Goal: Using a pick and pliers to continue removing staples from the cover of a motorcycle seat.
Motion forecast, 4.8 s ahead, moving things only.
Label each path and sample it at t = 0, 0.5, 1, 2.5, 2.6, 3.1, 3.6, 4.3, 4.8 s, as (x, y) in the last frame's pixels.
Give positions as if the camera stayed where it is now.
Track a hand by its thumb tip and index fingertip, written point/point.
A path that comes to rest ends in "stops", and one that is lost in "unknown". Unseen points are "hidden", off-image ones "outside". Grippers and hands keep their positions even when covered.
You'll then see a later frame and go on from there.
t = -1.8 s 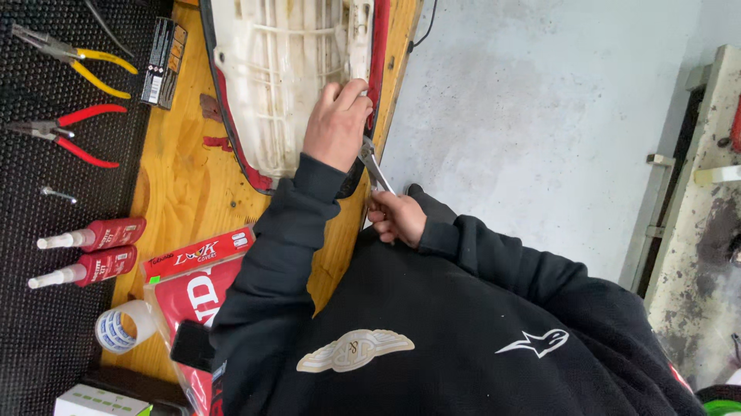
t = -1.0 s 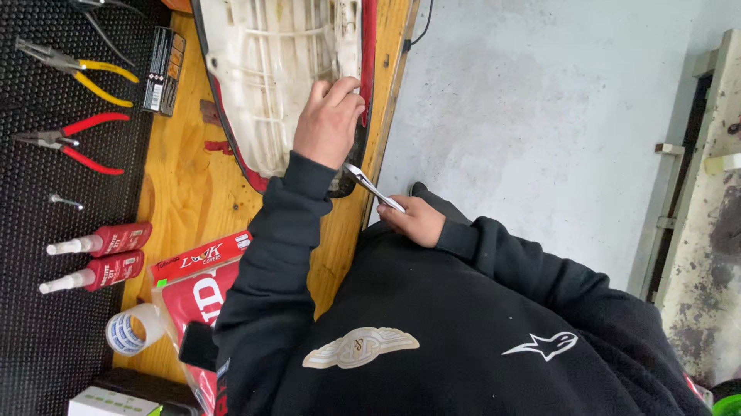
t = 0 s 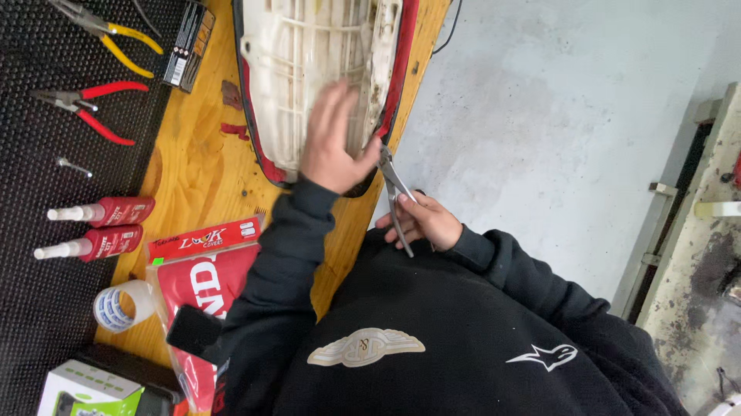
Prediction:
silver metal pliers: (396, 194) (391, 191) (388, 187) (395, 191) (394, 196) (413, 189) stops
left hand: (377, 134)/(358, 92) (383, 157)/(370, 103) (373, 133)/(366, 106) (363, 137)/(361, 112) (365, 139)/(363, 113) (373, 145)/(373, 121) (378, 132)/(378, 133) (376, 130)/(376, 131) (379, 129)/(382, 123)
right hand: (400, 195)/(390, 209) (403, 191)/(384, 208) (399, 189)/(380, 204) (397, 208)/(401, 215) (399, 209)/(404, 219) (413, 203)/(416, 217) (410, 205)/(412, 222) (406, 207)/(409, 226) (411, 204)/(412, 224)

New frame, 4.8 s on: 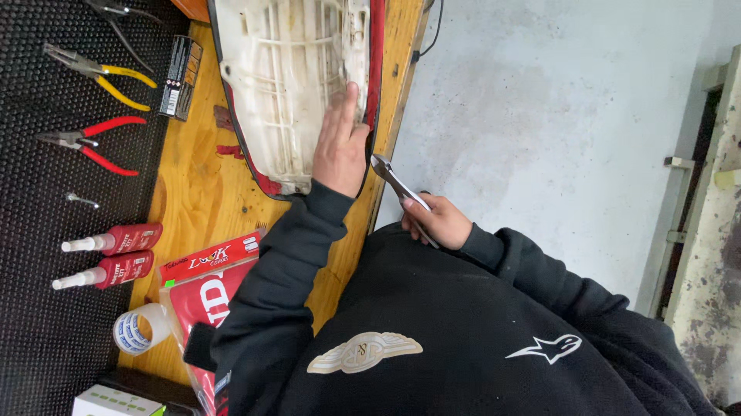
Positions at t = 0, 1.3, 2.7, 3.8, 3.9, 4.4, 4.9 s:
motorcycle seat with white plastic base and red-black cover: (298, 83) (296, 77) (293, 76) (294, 67) (294, 68) (292, 75) (286, 72)
silver metal pliers: (402, 192) (395, 194) (321, 244) stops
left hand: (365, 133)/(367, 126) (369, 112)/(362, 116) (362, 107)/(358, 104) (352, 112)/(353, 111) (352, 113)/(354, 111) (350, 113)/(355, 113) (346, 76)/(344, 80)
right hand: (405, 202)/(408, 221) (402, 197)/(401, 219) (341, 243)/(339, 230) (361, 115)/(360, 110) (362, 115)/(359, 110) (364, 111)/(361, 109) (354, 79)/(355, 77)

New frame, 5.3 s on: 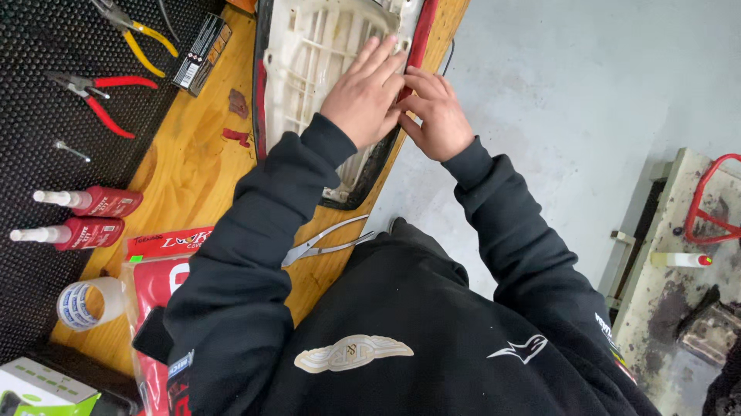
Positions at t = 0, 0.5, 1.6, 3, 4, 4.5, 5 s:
motorcycle seat with white plastic base and red-black cover: (336, 75) (337, 76) (345, 77) (336, 71) (339, 60) stops
left hand: (402, 102)/(399, 84) (397, 89)/(398, 100) (416, 85)/(414, 87) (396, 76)/(402, 81) (404, 61)/(403, 60) (399, 47)/(395, 54) (407, 27)/(406, 4)
right hand: (397, 114)/(397, 111) (397, 112)/(403, 114) (415, 91)/(414, 83) (411, 78)/(407, 75) (412, 64)/(414, 61) (411, 64)/(408, 62) (421, 23)/(416, 21)

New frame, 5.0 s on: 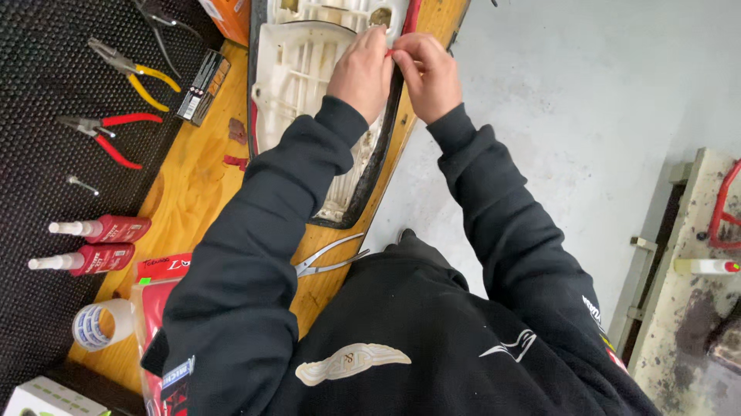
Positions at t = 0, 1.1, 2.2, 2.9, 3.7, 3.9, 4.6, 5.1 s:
motorcycle seat with white plastic base and red-black cover: (324, 87) (328, 84) (329, 76) (330, 78) (330, 76) (332, 77) (330, 74) (335, 72)
left hand: (389, 55)/(387, 34) (400, 34)/(388, 34) (397, 30)/(390, 38) (401, 9)/(397, 16) (403, 8)/(397, 21) (406, 2)/(396, 20) outside outside
right hand: (398, 52)/(395, 51) (408, 34)/(408, 36) (407, 29)/(407, 21) (411, 3)/(407, 0) outside outside outside (402, 169)/(397, 164)

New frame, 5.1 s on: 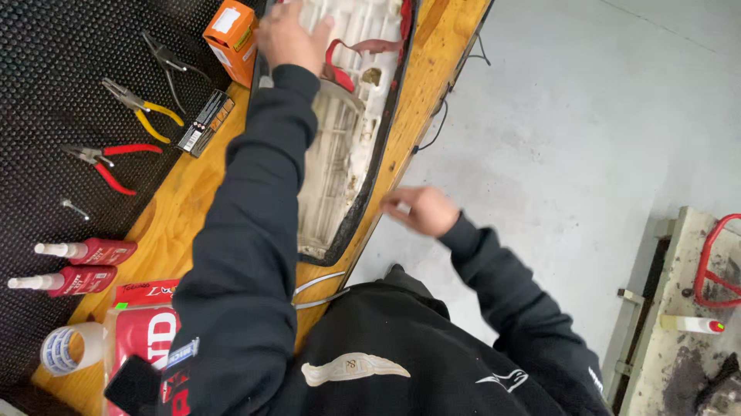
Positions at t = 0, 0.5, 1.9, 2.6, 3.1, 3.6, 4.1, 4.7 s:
motorcycle seat with white plastic base and red-black cover: (330, 116) (312, 163) (312, 163) (312, 163) (334, 167) (341, 167) stops
thin metal pick with gray handle: hidden hidden (292, 278) (381, 277) (395, 271) (394, 266) (392, 259) (391, 258)
left hand: (329, 17)/outside (321, 128)/(316, 120) (289, 286)/(293, 274) (329, 240)/(302, 231) (372, 218)/(359, 228) (290, 139)/(255, 129) (289, 147)/(276, 130) (292, 149)/(276, 134)
right hand: (383, 211)/(380, 206) (333, 294)/(332, 282) (313, 312)/(315, 294) (387, 286)/(385, 277) (396, 277)/(394, 272) (394, 275)/(394, 255) (398, 271)/(388, 252) (394, 268)/(389, 252)

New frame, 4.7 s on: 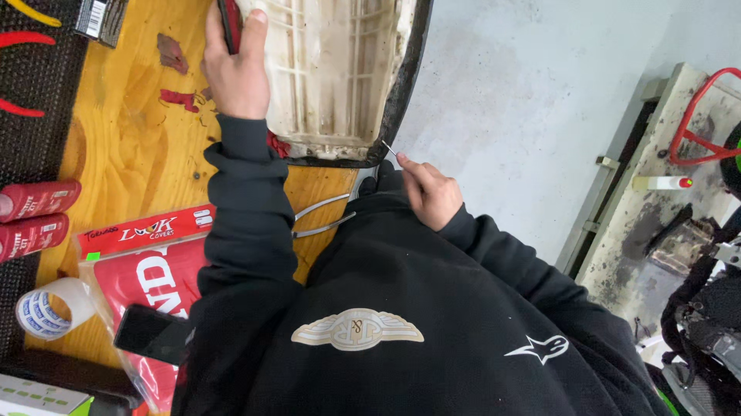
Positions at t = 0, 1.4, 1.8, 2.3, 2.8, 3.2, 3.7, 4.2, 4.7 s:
left hand: (255, 21)/outside (253, 21)/(221, 2) (251, 22)/(231, 1) (254, 20)/(236, 3) (248, 23)/(239, 4) (247, 24)/(233, 1) (250, 22)/(236, 1) (254, 21)/(248, 10) (259, 17)/(240, 2)

